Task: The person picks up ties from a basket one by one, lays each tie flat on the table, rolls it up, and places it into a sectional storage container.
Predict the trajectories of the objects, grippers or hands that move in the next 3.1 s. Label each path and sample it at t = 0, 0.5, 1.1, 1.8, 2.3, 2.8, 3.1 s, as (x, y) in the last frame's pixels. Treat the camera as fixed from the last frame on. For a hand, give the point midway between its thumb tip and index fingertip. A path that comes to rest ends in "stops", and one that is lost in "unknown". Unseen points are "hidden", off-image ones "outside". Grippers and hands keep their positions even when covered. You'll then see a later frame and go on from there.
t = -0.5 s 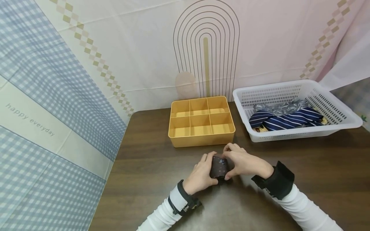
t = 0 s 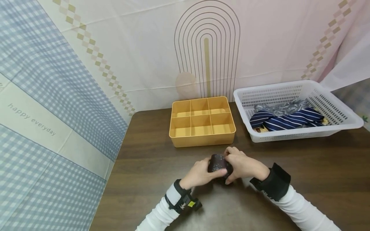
dark brown rolled tie: (219, 165) (208, 161) (178, 124) (183, 126) (183, 128) (182, 131) (182, 132)
left hand: (221, 167) (210, 163) (180, 125) (184, 128) (187, 133) (186, 135) unknown
right hand: (226, 174) (212, 169) (231, 147) (244, 140) (248, 137) (271, 121) unknown

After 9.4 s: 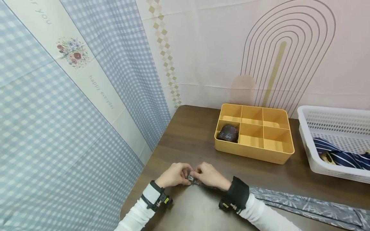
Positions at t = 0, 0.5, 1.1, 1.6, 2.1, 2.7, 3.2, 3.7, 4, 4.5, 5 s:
gray leaf-patterned tie: (277, 200) (279, 199) (283, 200) (285, 200) (286, 201) (290, 202) (295, 203) (299, 204) (300, 204) (301, 205) (307, 206)
left hand: (193, 178) (193, 180) (197, 180) (201, 181) (201, 180) (203, 181) (209, 183) (211, 185) (210, 185) (213, 184) (219, 186)
right hand: (195, 177) (198, 178) (200, 178) (203, 180) (205, 180) (206, 181) (212, 182) (216, 184) (217, 184) (216, 183) (222, 184)

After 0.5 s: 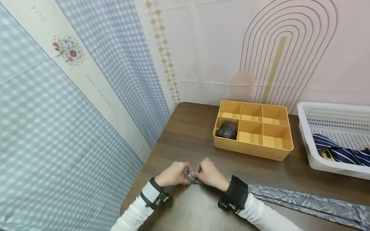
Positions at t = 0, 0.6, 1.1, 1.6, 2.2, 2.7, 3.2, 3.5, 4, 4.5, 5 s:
gray leaf-patterned tie: (277, 196) (281, 197) (284, 197) (285, 198) (288, 199) (293, 200) (297, 201) (298, 201) (299, 202) (305, 203) (307, 203)
left hand: (192, 178) (196, 177) (200, 179) (200, 178) (202, 178) (208, 181) (210, 182) (209, 182) (212, 182) (218, 183) (219, 184)
right hand: (196, 175) (199, 175) (201, 178) (204, 178) (205, 178) (211, 179) (215, 181) (215, 181) (215, 180) (220, 182) (221, 180)

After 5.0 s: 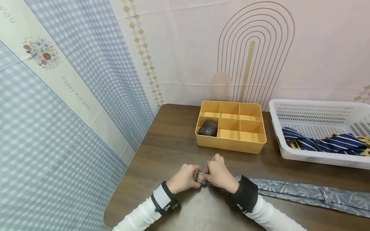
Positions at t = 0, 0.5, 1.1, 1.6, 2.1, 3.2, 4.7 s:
gray leaf-patterned tie: (280, 189) (281, 190) (286, 190) (291, 191) (292, 190) (295, 191) (301, 191)
left hand: (203, 180) (203, 180) (209, 180) (212, 182) (211, 179) (213, 179) (220, 182)
right hand: (205, 176) (206, 179) (210, 180) (218, 179) (217, 179) (217, 179) (226, 179)

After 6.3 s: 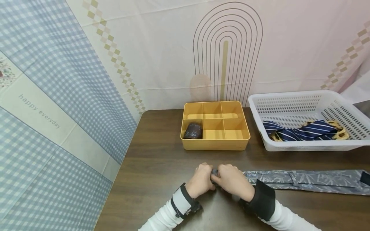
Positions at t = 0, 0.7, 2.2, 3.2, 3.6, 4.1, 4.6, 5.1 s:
gray leaf-patterned tie: (289, 180) (289, 180) (291, 179) (285, 178) (286, 176) (279, 175) (275, 176) (272, 176)
left hand: (214, 183) (220, 179) (226, 182) (221, 181) (227, 180) (224, 181) (221, 181) (225, 181)
right hand: (218, 178) (224, 177) (231, 182) (227, 180) (233, 180) stops

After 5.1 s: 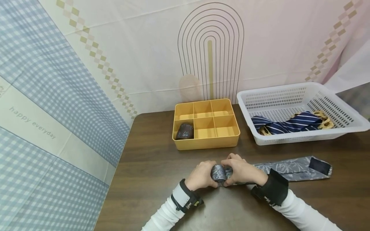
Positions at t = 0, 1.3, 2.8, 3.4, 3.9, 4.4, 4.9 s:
gray leaf-patterned tie: (264, 169) (223, 172) (222, 171) (221, 171) (220, 171) (223, 171) (224, 171)

